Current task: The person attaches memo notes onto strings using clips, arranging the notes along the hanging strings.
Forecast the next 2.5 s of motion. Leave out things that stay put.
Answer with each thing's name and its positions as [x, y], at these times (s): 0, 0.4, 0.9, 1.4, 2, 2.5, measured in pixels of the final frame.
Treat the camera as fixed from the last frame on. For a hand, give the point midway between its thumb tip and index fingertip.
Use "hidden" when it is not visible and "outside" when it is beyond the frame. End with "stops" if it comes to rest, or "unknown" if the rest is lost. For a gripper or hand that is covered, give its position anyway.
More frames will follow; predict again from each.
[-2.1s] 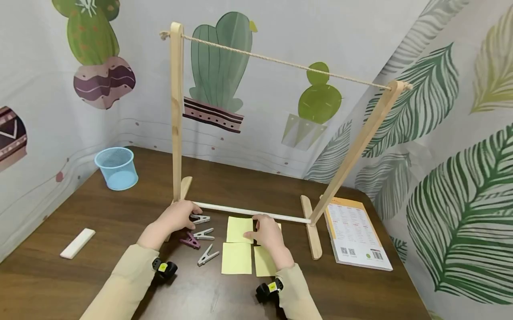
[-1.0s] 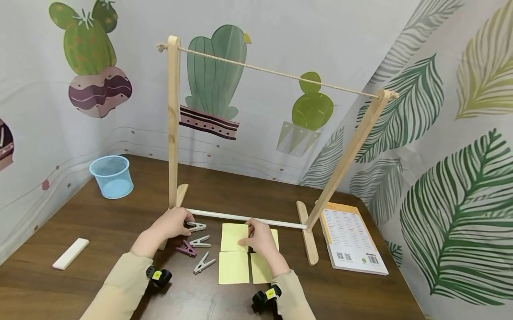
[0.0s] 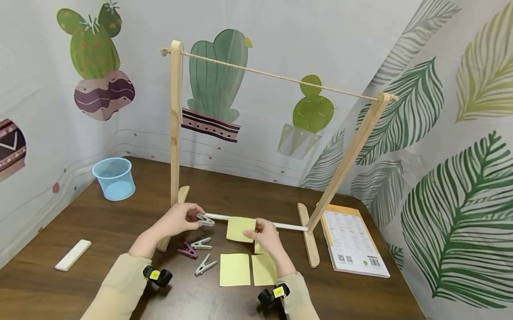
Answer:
yellow memo note: [240, 229] [242, 227] [239, 223] [237, 194] [224, 134] [213, 96]
gray clothespin: [206, 220] [207, 214] [208, 203] [211, 181] [216, 101] [208, 39]
left hand: [203, 221] [207, 210] [209, 199] [215, 180] [221, 101] [214, 38]
right hand: [252, 233] [252, 232] [251, 229] [241, 194] [229, 133] [219, 98]

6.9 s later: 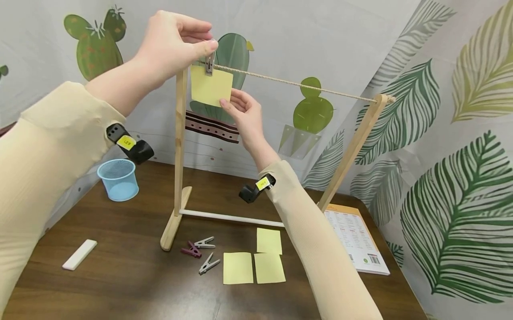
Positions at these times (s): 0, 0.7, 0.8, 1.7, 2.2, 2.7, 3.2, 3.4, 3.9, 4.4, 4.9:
left hand: [214, 36] [200, 66] [201, 80] [218, 192] [220, 223] [214, 240] [211, 244] stops
right hand: [223, 94] [239, 126] [243, 131] [272, 198] [276, 220] [276, 233] [275, 237] [275, 237] [274, 236] [275, 237] [277, 233]

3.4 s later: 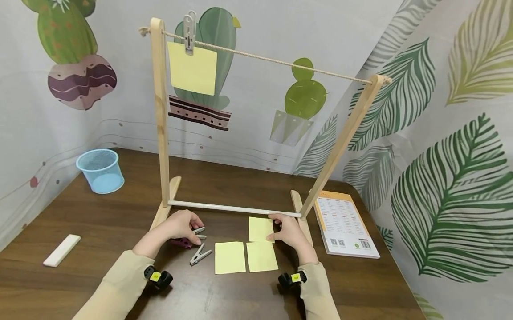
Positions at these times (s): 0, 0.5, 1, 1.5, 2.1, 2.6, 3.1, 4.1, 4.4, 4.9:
yellow memo note: [261, 229] [261, 229] [262, 228] [263, 224] [264, 223] [264, 223] [262, 223] [263, 217] [261, 214] [254, 202]
gray clothespin: [199, 234] [199, 233] [200, 233] [200, 232] [201, 231] [201, 229] [202, 225] [211, 215] [214, 204] [217, 179]
left hand: [202, 237] [202, 238] [203, 238] [203, 237] [204, 235] [205, 232] [206, 229] [216, 217] [220, 205] [223, 181]
right hand: [267, 227] [266, 226] [267, 227] [269, 223] [269, 223] [267, 223] [267, 223] [268, 218] [267, 215] [260, 201]

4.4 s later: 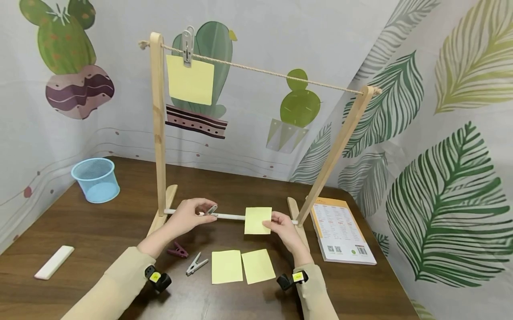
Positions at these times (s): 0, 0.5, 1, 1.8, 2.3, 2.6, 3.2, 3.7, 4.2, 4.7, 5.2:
yellow memo note: [258, 220] [251, 208] [246, 182] [244, 116] [237, 98] [238, 92] stops
gray clothespin: [211, 211] [215, 186] [223, 159] [234, 102] [242, 59] [245, 43] [248, 47] [244, 54] [242, 57] stops
left hand: [217, 212] [220, 188] [227, 160] [240, 103] [249, 61] [253, 47] [256, 39] [253, 38] [250, 41] [252, 42] [251, 46]
right hand: [264, 221] [257, 208] [251, 182] [250, 114] [247, 96] [247, 91] [245, 92] [245, 89] stops

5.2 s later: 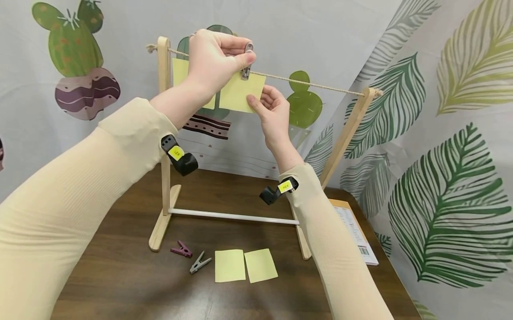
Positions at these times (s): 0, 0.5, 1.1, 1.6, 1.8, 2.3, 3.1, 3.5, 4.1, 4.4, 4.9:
left hand: [255, 49] [255, 52] [252, 48] [253, 50] [253, 51] [249, 47] [238, 72] [225, 99] [214, 147] [200, 163] [194, 193]
right hand: [251, 90] [250, 91] [250, 93] [251, 97] [250, 98] [250, 100] [251, 118] [249, 138] [246, 173] [243, 193] [239, 219]

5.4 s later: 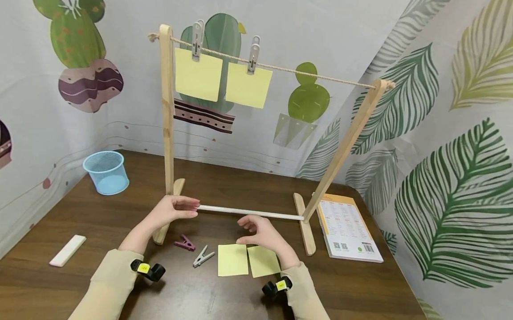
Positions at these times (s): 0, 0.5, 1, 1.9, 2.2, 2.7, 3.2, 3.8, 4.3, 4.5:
purple clothespin: [185, 244] [185, 244] [185, 244] [188, 241] [188, 241] [189, 241] [191, 238] [196, 231] [198, 222] [198, 218]
left hand: [197, 209] [195, 228] [191, 243] [189, 244] [189, 244] [190, 244] [190, 244] [196, 233] [200, 221] [200, 218]
right hand: [238, 233] [237, 246] [235, 255] [234, 258] [234, 259] [233, 250] stops

